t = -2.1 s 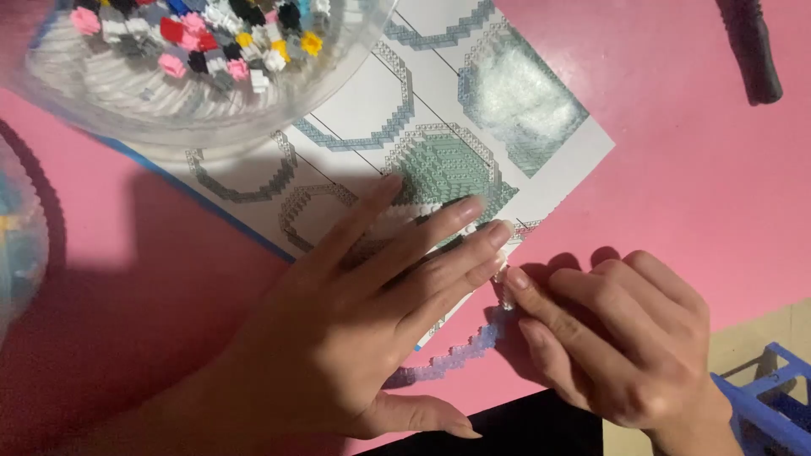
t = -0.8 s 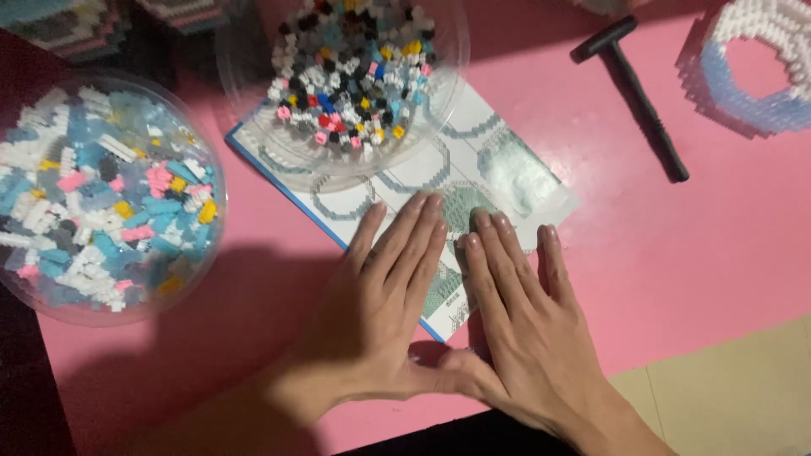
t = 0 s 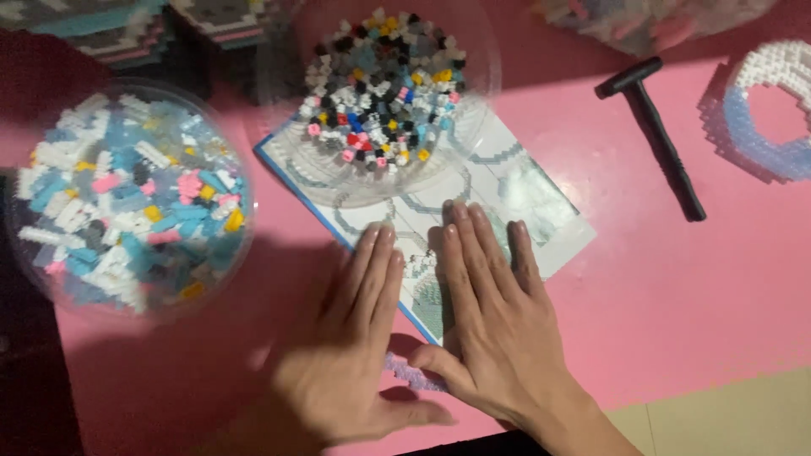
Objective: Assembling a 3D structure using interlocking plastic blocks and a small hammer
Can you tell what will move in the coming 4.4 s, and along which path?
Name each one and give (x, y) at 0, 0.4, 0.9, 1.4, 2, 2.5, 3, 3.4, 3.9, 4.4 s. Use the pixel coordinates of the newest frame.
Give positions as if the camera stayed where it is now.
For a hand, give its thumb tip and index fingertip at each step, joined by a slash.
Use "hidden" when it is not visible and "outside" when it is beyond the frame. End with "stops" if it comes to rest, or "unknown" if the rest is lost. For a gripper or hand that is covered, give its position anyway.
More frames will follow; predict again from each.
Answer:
thin white and lavender block ring: (424, 317) (427, 317) (432, 317) (443, 322) (453, 324) (454, 334) (450, 336) (459, 340) (453, 340) (453, 337)
left hand: (457, 430)/(398, 252) (455, 430)/(400, 251) (474, 415)/(424, 251) (511, 400)/(473, 238) (529, 413)/(504, 259) (460, 441)/(424, 299) (424, 440)/(392, 310) (462, 442)/(446, 304) (477, 432)/(450, 284) (450, 399)/(437, 277)
right hand: (408, 365)/(440, 228) (376, 384)/(414, 244) (429, 385)/(463, 244) (488, 360)/(510, 259) (520, 348)/(513, 274) (534, 449)/(531, 361) (523, 451)/(520, 352) (469, 424)/(479, 297) (443, 419)/(465, 285) (444, 412)/(475, 282)

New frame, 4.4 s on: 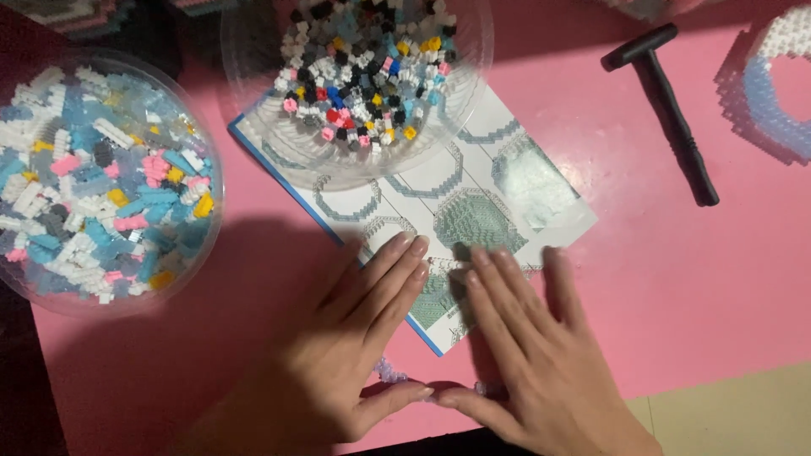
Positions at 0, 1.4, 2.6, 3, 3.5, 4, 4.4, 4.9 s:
thin white and lavender block ring: (441, 329) (457, 335) (484, 281) (562, 301) (590, 305) (645, 332) (642, 327) (642, 326)
small black hammer: (672, 115) (672, 115) (672, 115) (672, 115) (716, 209) (680, 333) (668, 329) (656, 318)
left hand: (437, 394)/(425, 266) (419, 429)/(448, 261) (448, 370)/(400, 288) (514, 366)/(481, 261) (541, 355)/(534, 244) (587, 379)/(602, 279) (590, 378)/(588, 286) (595, 373)/(597, 280)
right hand: (431, 407)/(464, 272) (481, 418)/(524, 282) (532, 360)/(583, 293) (678, 178)/(715, 137) (752, 276)/(767, 272) (720, 390)/(691, 389) (714, 385)/(699, 388) (701, 373)/(690, 380)

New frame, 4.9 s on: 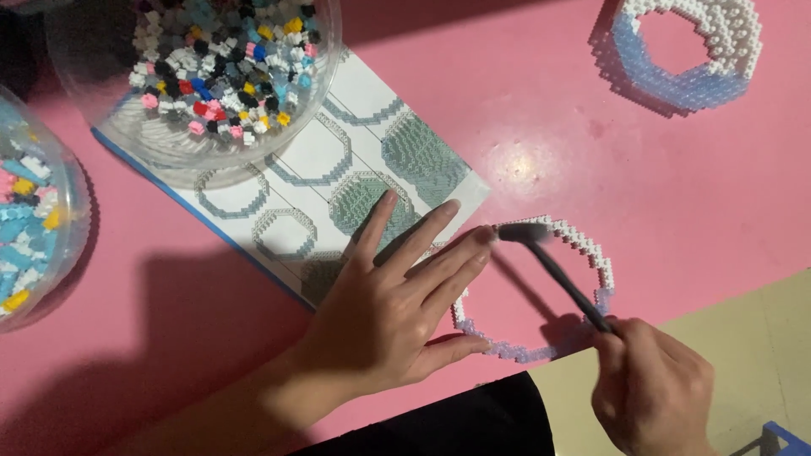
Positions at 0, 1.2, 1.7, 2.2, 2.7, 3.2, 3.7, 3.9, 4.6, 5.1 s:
small black hammer: (568, 284) (605, 275) (565, 279) (568, 281) (605, 282) (563, 281) (586, 276) (573, 276) (598, 277) (599, 276)
right hand: (613, 331)/(606, 340) (668, 334)/(625, 335) (617, 323)/(603, 338) (625, 329)/(607, 344) (671, 340)/(635, 345) (628, 330)/(603, 343) (650, 333)/(617, 347) (636, 333)/(613, 334) (661, 334)/(629, 336) (657, 335)/(630, 339)

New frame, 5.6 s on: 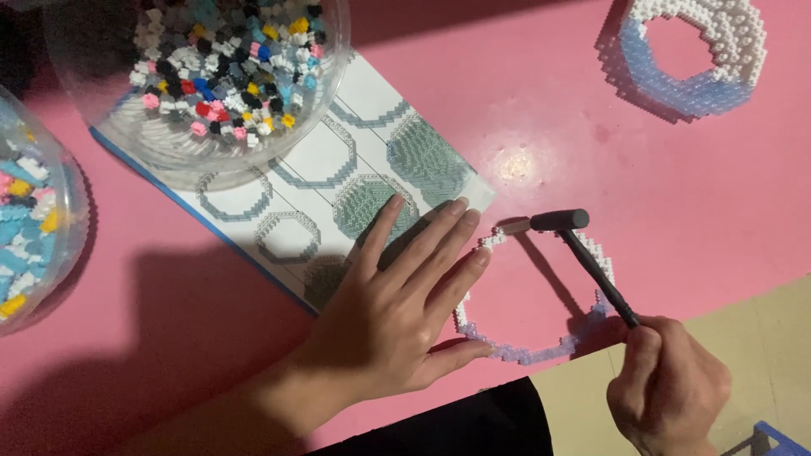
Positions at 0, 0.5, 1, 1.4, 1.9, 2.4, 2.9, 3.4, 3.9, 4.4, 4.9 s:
small black hammer: (598, 275) (627, 280) (615, 283) (580, 285) (567, 288) (562, 286) (575, 308) (574, 278) (579, 275) (592, 282) (590, 269)
left hand: (498, 348)/(483, 255) (499, 345)/(486, 251) (502, 347)/(484, 250) (500, 350)/(488, 242) (501, 345)/(477, 249) (501, 342)/(457, 241) (505, 345)/(453, 256) stops
right hand: (656, 334)/(629, 341) (687, 344)/(650, 343) (666, 350)/(636, 350) (635, 329)/(620, 349) (630, 335)/(607, 350) (631, 334)/(608, 350) (638, 353)/(612, 361) (642, 332)/(614, 340) (648, 333)/(621, 336) (656, 344)/(626, 346) (650, 329)/(625, 338)

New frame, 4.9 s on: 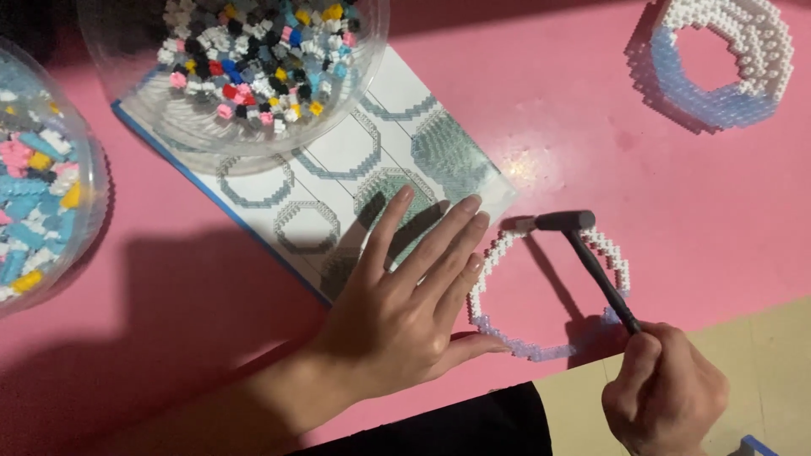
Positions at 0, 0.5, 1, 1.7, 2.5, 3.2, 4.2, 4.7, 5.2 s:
small black hammer: (601, 276) (634, 281) (590, 281) (578, 295) (565, 305) (566, 330) (552, 332) (547, 351) (559, 368)
left hand: (515, 346)/(476, 251) (519, 345)/(473, 252) (521, 349)/(476, 245) (518, 349)/(476, 244) (517, 348)/(474, 252) (519, 347)/(470, 259) (515, 347)/(479, 240) (509, 349)/(489, 244) (513, 374)/(497, 260)
right hand: (659, 338)/(632, 346) (692, 352)/(650, 351) (653, 338)/(620, 339) (640, 341)/(617, 357) (632, 350)/(612, 368) (635, 369)/(609, 374) (618, 366)/(593, 378) (616, 384)/(595, 399) (628, 400)/(607, 408)

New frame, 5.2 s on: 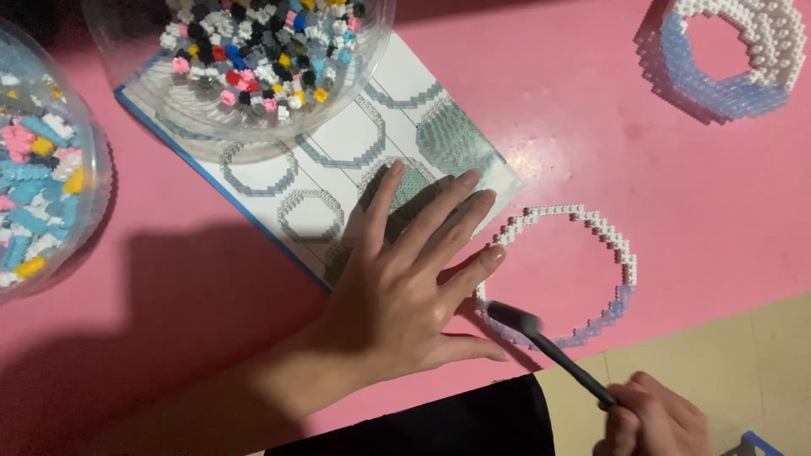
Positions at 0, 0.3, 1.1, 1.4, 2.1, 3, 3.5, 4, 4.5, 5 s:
small black hammer: (564, 361) (563, 362) (577, 389) (593, 392) (597, 394) (561, 361) (553, 351) (554, 350) (565, 359) (566, 361)
left hand: (519, 366)/(503, 251) (513, 377)/(503, 250) (530, 377)/(505, 254) (513, 314)/(504, 253) (512, 312)/(502, 254) (461, 287)/(510, 256) stops
right hand: (633, 393)/(612, 401) (637, 398)/(614, 409) (652, 428)/(626, 431) (659, 434)/(634, 437) (659, 436)/(639, 447) (639, 397)/(603, 405) (625, 390)/(601, 400) (624, 396)/(603, 398) (644, 397)/(615, 401) (637, 399)/(609, 405)

